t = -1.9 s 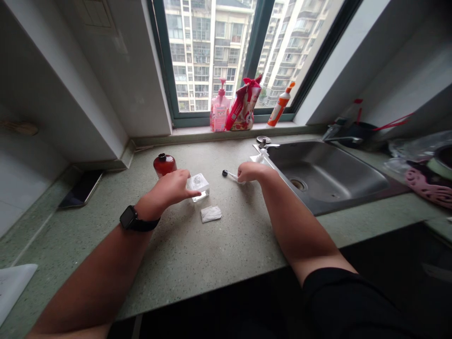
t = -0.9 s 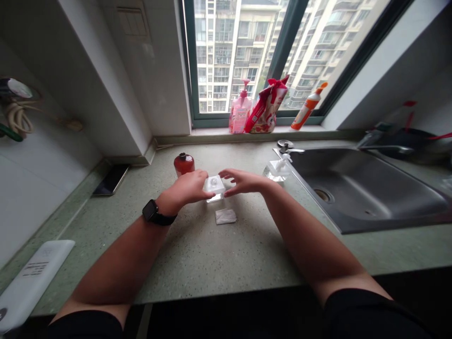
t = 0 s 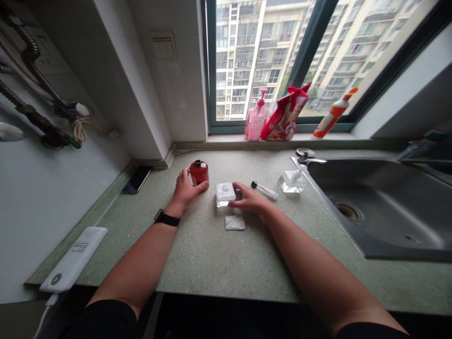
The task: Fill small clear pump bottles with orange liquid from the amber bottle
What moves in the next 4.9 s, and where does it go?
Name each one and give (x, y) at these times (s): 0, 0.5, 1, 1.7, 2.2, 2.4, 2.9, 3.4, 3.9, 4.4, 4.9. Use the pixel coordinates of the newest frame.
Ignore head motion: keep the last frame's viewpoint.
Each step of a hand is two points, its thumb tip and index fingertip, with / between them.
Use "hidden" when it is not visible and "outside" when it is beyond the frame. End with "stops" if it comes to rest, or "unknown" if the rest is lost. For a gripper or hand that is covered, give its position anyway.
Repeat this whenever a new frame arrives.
amber bottle: (199, 174) (201, 179) (209, 185) (214, 187) (214, 188) stops
clear square bottle without pump: (225, 195) (227, 193) (239, 178) (244, 177) (243, 179) (244, 178) (245, 178) stops
left hand: (205, 182)/(192, 167) (207, 185)/(199, 172) (211, 196)/(208, 174) (220, 197)/(212, 175) (219, 197)/(212, 177) (222, 199)/(212, 177) (223, 199)/(212, 177) stops
right hand: (228, 206)/(228, 192) (229, 202)/(228, 188) (238, 188)/(245, 171) (243, 186)/(248, 167) (242, 187)/(245, 168) (243, 186)/(246, 167) (247, 185)/(247, 166) (247, 185)/(246, 164) (247, 185)/(246, 162) stops

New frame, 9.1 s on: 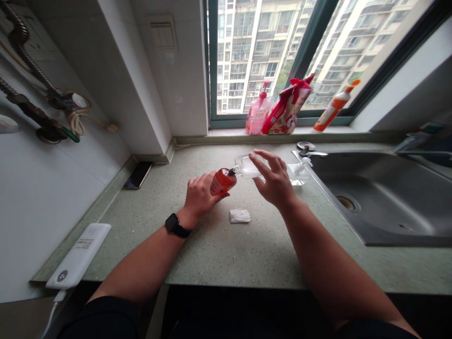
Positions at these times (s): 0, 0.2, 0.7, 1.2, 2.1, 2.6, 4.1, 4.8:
clear square bottle without pump: (250, 167) (250, 167) (250, 167) (249, 165) (247, 163) (244, 160) stops
right hand: (256, 175)/(249, 153) (257, 175)/(249, 153) (258, 174)/(248, 153) (257, 172)/(247, 153) (256, 170)/(243, 150) (252, 167)/(238, 147) (248, 162)/(231, 145) (251, 163)/(233, 146)

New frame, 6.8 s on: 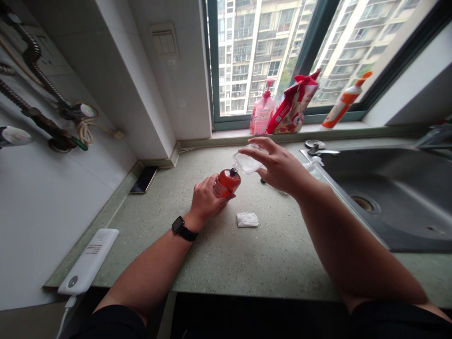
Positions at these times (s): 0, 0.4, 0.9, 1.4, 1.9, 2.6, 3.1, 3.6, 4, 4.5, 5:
clear square bottle without pump: (248, 160) (247, 159) (247, 159) (248, 160) (248, 160) (247, 160) (244, 157) (242, 156) (238, 157) (236, 157) (233, 158)
right hand: (262, 166)/(239, 153) (263, 165)/(237, 155) (263, 166)/(235, 153) (261, 166)/(236, 152) (265, 167)/(240, 152) (257, 171)/(238, 151) (247, 173)/(233, 149) (248, 171)/(231, 148) (246, 172)/(226, 149) (246, 172)/(223, 151) (245, 171)/(230, 142)

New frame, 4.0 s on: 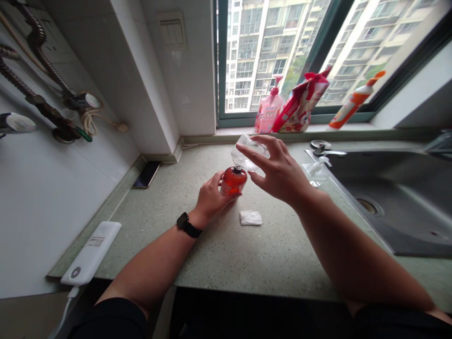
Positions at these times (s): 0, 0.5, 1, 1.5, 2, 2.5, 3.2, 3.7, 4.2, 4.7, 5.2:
clear square bottle without pump: (246, 153) (243, 153) (241, 154) (238, 155) (237, 156) (234, 158) (235, 157) (237, 157) (238, 156) (239, 156) (241, 154)
right hand: (253, 169)/(235, 145) (253, 170)/(231, 147) (252, 169)/(241, 137) (251, 171)/(237, 141) (250, 171)/(233, 144) (247, 172)/(229, 150) (248, 172)/(232, 147) (249, 171)/(234, 145) stops

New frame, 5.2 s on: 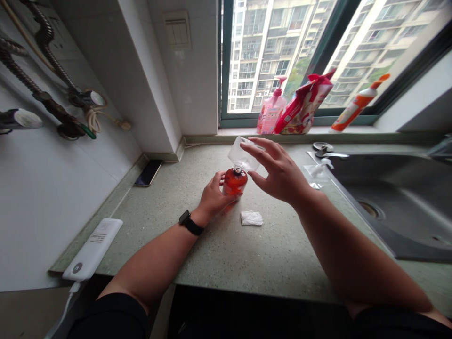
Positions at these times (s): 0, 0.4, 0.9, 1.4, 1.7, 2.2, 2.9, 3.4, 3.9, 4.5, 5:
amber bottle: (235, 183) (236, 183) (235, 183) (236, 183) (236, 183) (236, 183) (233, 181) (231, 179) (226, 177) (209, 171) (210, 171)
clear square bottle without pump: (244, 154) (244, 155) (242, 155) (242, 155) (242, 155) (242, 155) (249, 154) (252, 158) (253, 155) (251, 173) (250, 176)
left hand: (243, 195)/(231, 174) (243, 194)/(231, 174) (243, 194)/(231, 173) (243, 195)/(231, 174) (243, 195)/(231, 174) (244, 196)/(231, 174) (241, 193)/(229, 173) (238, 191)/(228, 170) (233, 187)/(221, 168) (217, 176)/(205, 163) (217, 177)/(204, 164)
right hand: (252, 170)/(239, 144) (253, 169)/(238, 148) (254, 169)/(233, 152) (254, 170)/(231, 155) (253, 170)/(230, 157) (253, 170)/(230, 158) (253, 169)/(244, 141) (251, 173)/(250, 147) (252, 167)/(259, 145) (255, 181)/(258, 168) (254, 181)/(256, 170)

